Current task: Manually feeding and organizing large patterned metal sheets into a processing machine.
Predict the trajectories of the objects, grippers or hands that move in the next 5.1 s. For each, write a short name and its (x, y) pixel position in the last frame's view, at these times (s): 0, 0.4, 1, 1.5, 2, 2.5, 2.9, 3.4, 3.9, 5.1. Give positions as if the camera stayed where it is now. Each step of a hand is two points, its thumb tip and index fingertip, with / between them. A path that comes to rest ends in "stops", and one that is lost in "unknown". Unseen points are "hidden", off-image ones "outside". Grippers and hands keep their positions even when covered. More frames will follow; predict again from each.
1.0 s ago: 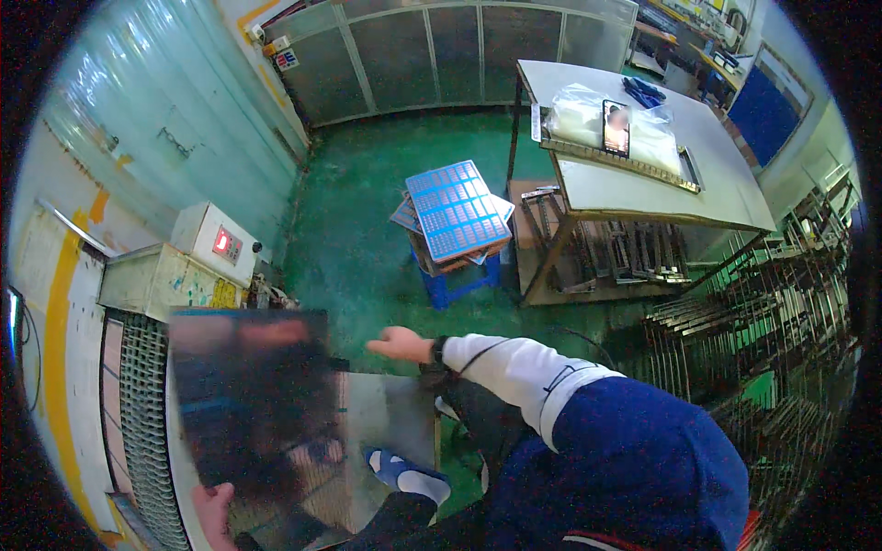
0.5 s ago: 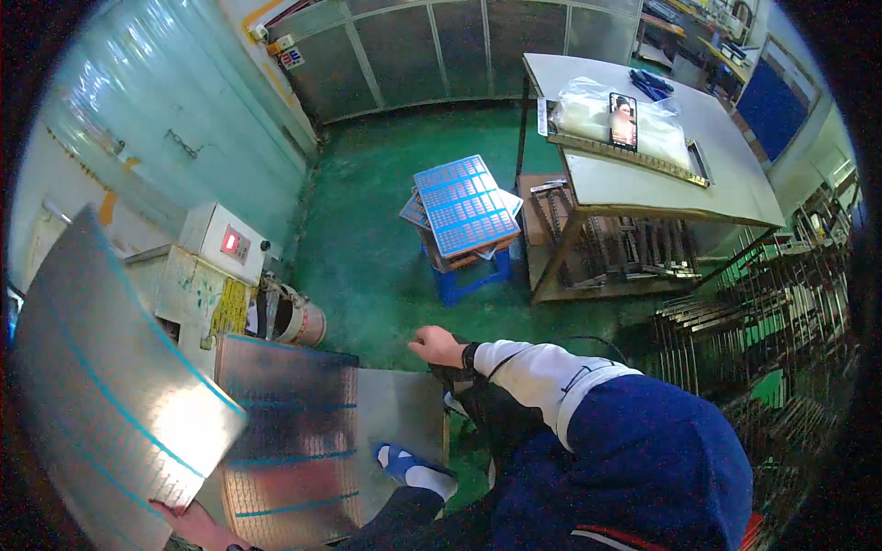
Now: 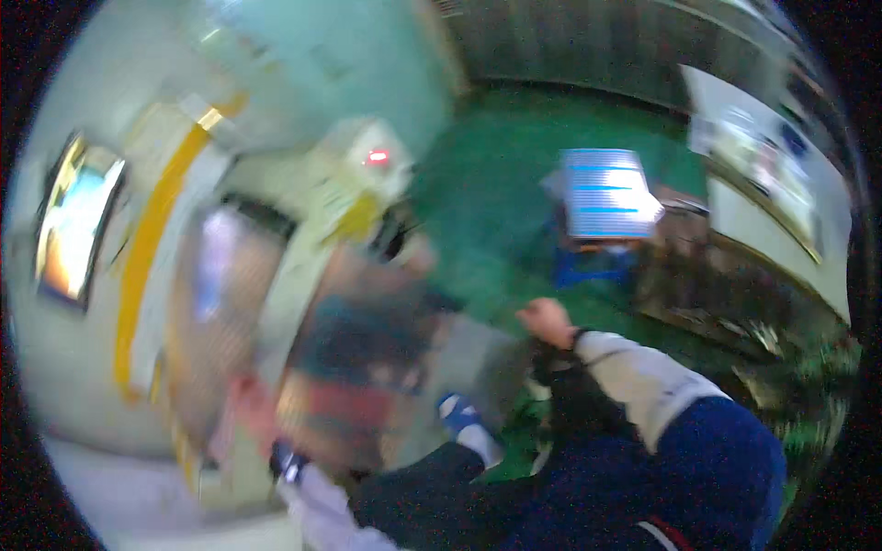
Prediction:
copper sheet with blue stripes: (220, 317) (240, 343) (241, 322) (225, 310) stops
copper sheet with blue stripes: (358, 361) (358, 361) (358, 361) (358, 361) (358, 361) (358, 361) (358, 361) (358, 353) (362, 339) (203, 320)
left hand: (248, 384)/(247, 380) (253, 383)/(257, 384) (251, 351)/(264, 351) (307, 360)/(296, 359) (303, 360)/(298, 355) (304, 362)/(297, 355) (302, 370)/(297, 367) (323, 358)/(308, 364) (336, 355)/(331, 350) (227, 370)/(233, 370)
right hand: (522, 316)/(529, 315) (522, 323)/(534, 322) (531, 311)/(544, 312) (531, 311)/(541, 310) (528, 305)/(539, 300) (531, 306)/(541, 305) (478, 296)/(487, 293) (454, 321)/(460, 318) (540, 326)/(545, 321) (533, 329)/(538, 323)

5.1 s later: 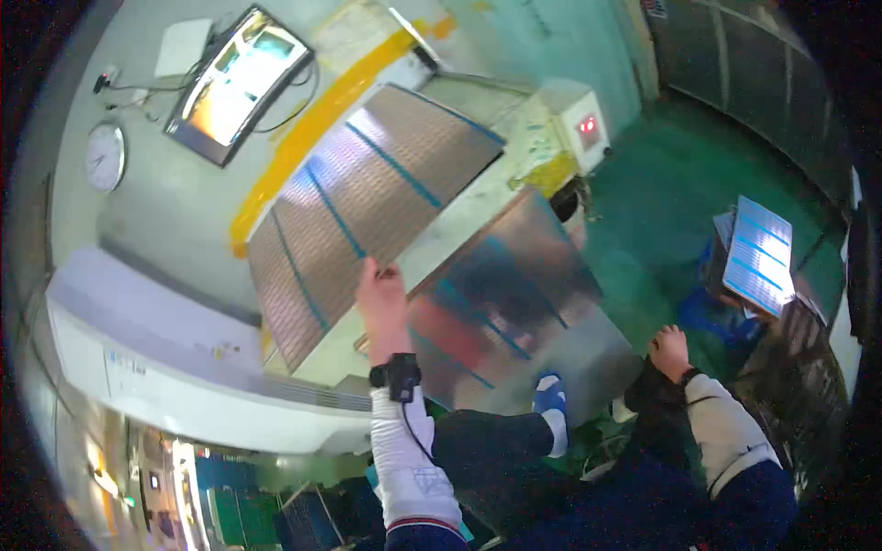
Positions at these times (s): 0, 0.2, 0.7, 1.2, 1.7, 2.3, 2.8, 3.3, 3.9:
copper sheet with blue stripes: (361, 214) (359, 231) (397, 249) (406, 241) (415, 222) (411, 217) (415, 223) (394, 230) (394, 208)
left hand: (371, 265)/(376, 267) (375, 269)/(379, 270) (407, 270)/(413, 270) (411, 280)/(411, 278) (393, 274)/(401, 270) (385, 276)/(393, 271) (418, 276)/(424, 271) (393, 269)/(404, 264) (358, 331)/(361, 326)
right hand: (653, 346)/(659, 343) (656, 345)/(660, 343) (658, 342)/(662, 340) (653, 347)/(657, 344) (655, 346)/(660, 345) (648, 348)/(654, 345) (658, 346)/(662, 346) (654, 346)/(660, 343) (570, 256)/(573, 237)

